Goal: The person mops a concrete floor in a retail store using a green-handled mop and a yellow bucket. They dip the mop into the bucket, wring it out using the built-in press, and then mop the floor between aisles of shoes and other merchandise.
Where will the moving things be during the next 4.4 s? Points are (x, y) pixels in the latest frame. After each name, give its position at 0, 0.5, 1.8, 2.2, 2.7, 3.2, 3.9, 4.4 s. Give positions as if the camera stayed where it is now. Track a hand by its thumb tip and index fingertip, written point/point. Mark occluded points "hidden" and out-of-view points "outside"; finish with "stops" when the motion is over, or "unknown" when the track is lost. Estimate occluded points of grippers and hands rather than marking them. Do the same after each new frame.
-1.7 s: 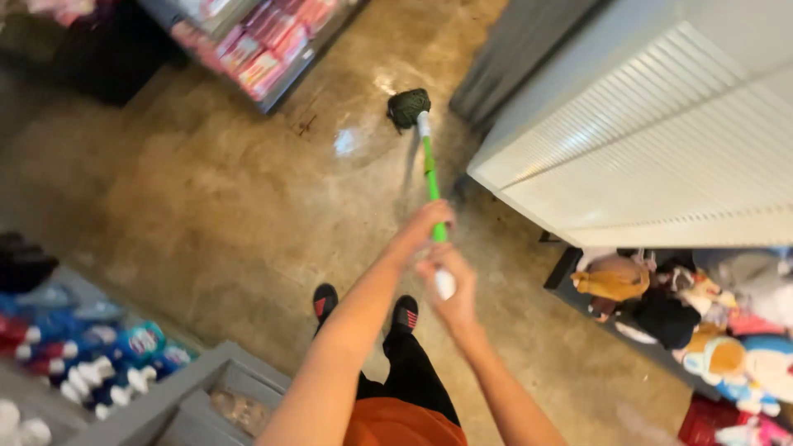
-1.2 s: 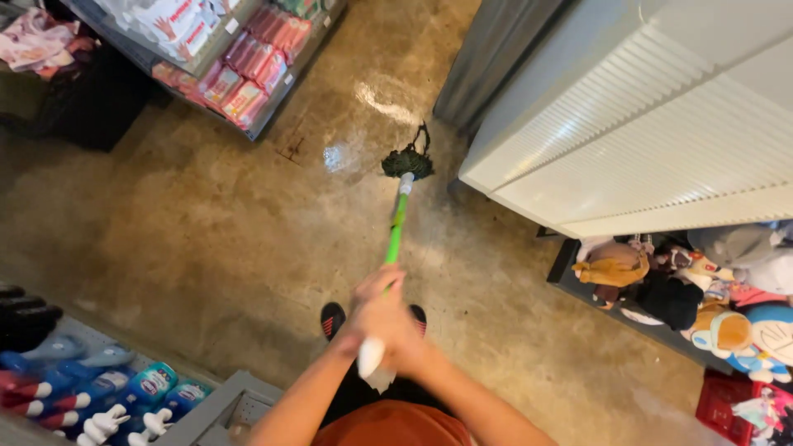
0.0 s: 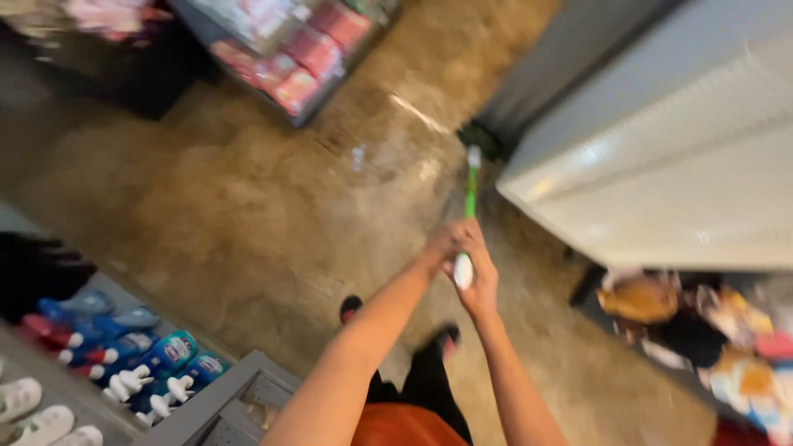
green-handled string mop: (471, 198) (439, 316) (532, 346) (552, 373) (553, 379) (578, 381) (629, 445) outside
left hand: (475, 242)/(478, 241) (462, 339)/(465, 329) (535, 371)/(533, 368) (527, 402)/(528, 404) (521, 429)/(529, 423) (537, 408)/(531, 410) outside outside
right hand: (442, 265)/(457, 247) (466, 427)/(476, 417) outside outside outside outside outside outside

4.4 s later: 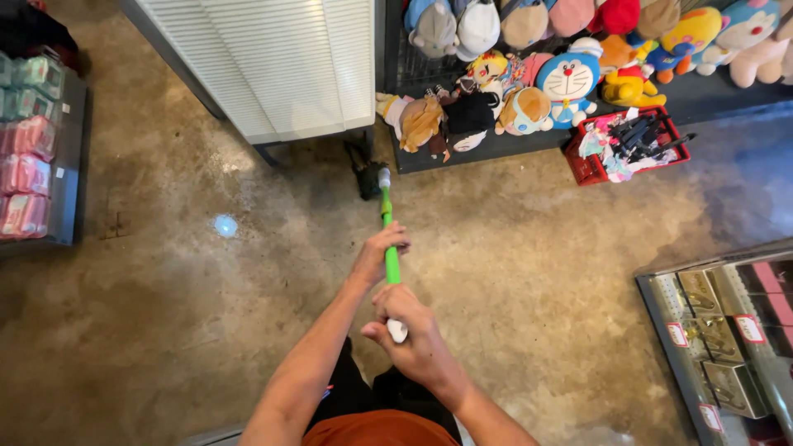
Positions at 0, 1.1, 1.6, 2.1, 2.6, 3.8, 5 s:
green-handled string mop: (388, 219) (375, 156) (386, 189) (388, 228) (265, 223) (182, 286) (103, 375)
left hand: (404, 252)/(406, 244) (391, 216)/(393, 214) (421, 243)/(417, 243) (437, 287)/(440, 280) (345, 236)/(341, 237) (265, 247)/(263, 248) (225, 326)/(208, 326)
right hand: (359, 332)/(382, 320) (350, 255)/(362, 247) (389, 296)/(403, 290) (460, 325)/(466, 325) (357, 250)/(358, 246) (272, 240)/(275, 241) (215, 373)/(211, 362)

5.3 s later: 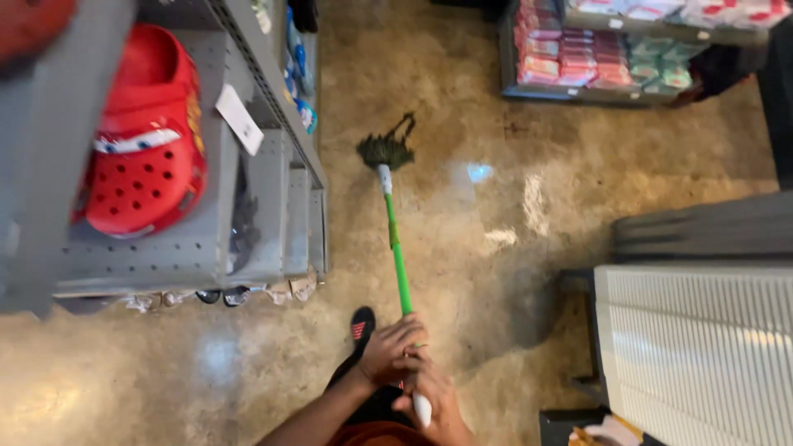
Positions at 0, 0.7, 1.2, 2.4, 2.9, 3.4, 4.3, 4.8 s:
green-handled string mop: (395, 244) (369, 212) (354, 170) (378, 439) (422, 381) (469, 389) (521, 291) (500, 401)
left hand: (420, 346)/(419, 336) (401, 308)/(401, 281) (381, 234)/(379, 209) outside (430, 416)/(429, 404) outside (495, 353)/(504, 332) outside/(479, 445)
right hand: (389, 397)/(405, 386) (377, 352)/(384, 340) (358, 275)/(364, 265) outside outside outside (495, 408)/(495, 399) outside

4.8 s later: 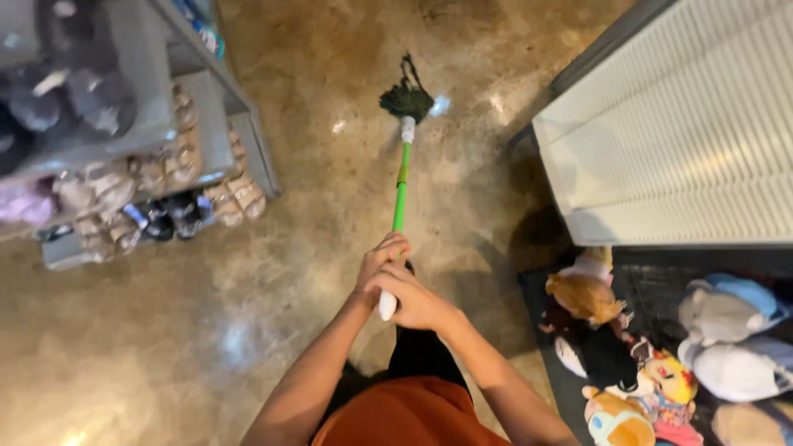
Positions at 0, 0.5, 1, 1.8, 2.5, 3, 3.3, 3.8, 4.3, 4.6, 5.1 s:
green-handled string mop: (401, 183) (335, 336) (312, 293) (285, 342) (301, 360) (371, 244) (384, 300) (431, 221) (394, 253) (465, 229) (408, 275)
left hand: (405, 249)/(402, 242) outside (318, 433)/(317, 427) outside outside (337, 358)/(337, 354) (328, 428)/(330, 426) (367, 305)/(371, 296) (291, 320)/(304, 309) (387, 295)/(395, 284) (289, 335)/(298, 331)
right hand: (387, 307)/(384, 294) (345, 366)/(348, 356) (327, 324)/(322, 325) (299, 434)/(304, 425) (293, 441)/(300, 434) (341, 311)/(344, 308) (340, 380)/(335, 367) (370, 271)/(375, 266) (313, 294)/(318, 289) (392, 263)/(397, 262) (307, 318)/(315, 309)

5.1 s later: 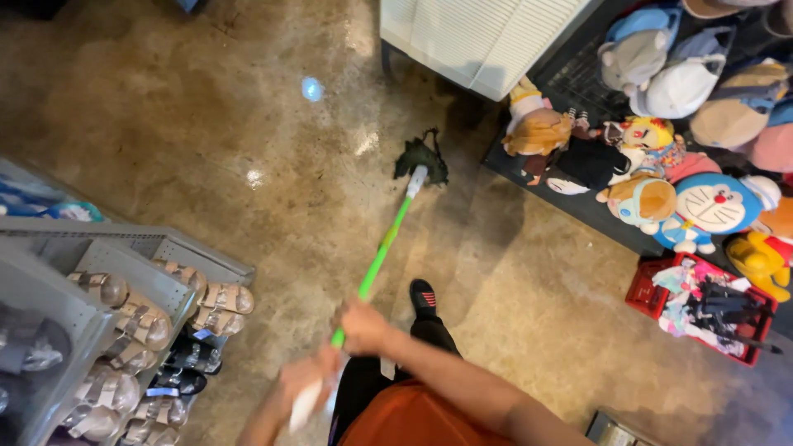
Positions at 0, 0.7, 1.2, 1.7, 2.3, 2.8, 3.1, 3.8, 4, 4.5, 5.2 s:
green-handled string mop: (384, 247) (378, 289) (430, 259) (557, 238) (582, 232) (649, 272) (596, 242) (646, 271) (610, 272) (478, 251) (545, 296)
left hand: (336, 370)/(339, 362) (322, 429)/(315, 413) (364, 321)/(363, 317) (519, 269)/(511, 264) (579, 246)/(580, 244) (631, 298)/(636, 296) (568, 242)/(566, 229) (619, 280)/(624, 278) (582, 282)/(588, 278) (405, 254)/(411, 251) (475, 331)/(485, 325)
right hand: (342, 344)/(342, 333) (323, 365)/(333, 354) (369, 299)/(376, 288) (474, 252)/(474, 246) (518, 241)/(517, 234) (591, 271)/(599, 269) (523, 238)/(534, 229) (579, 268)/(589, 260) (544, 269)/(552, 263) (412, 253)/(416, 248) (464, 305)/(468, 298)

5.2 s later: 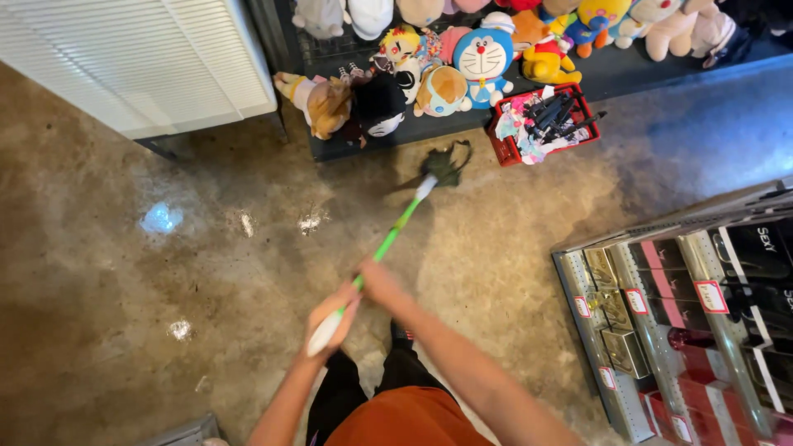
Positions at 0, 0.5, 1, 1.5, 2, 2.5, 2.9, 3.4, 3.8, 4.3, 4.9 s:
green-handled string mop: (395, 230) (443, 208) (433, 264) (434, 253) (360, 295) (318, 394) (320, 358) (403, 402) outside (407, 428) (378, 435)
left hand: (355, 306)/(357, 296) (424, 273)/(429, 265) (400, 349)/(406, 340) (408, 328)/(411, 321) (345, 395)/(347, 386) outside outside (449, 443)/(455, 433) outside (448, 428)/(450, 421) (425, 425)/(429, 419)
right hand: (359, 288)/(357, 280) (410, 253)/(413, 248) (398, 326)/(398, 318) (391, 303)/(397, 292) (343, 364)/(340, 352) outside (331, 394)/(320, 377) outside outside outside outside

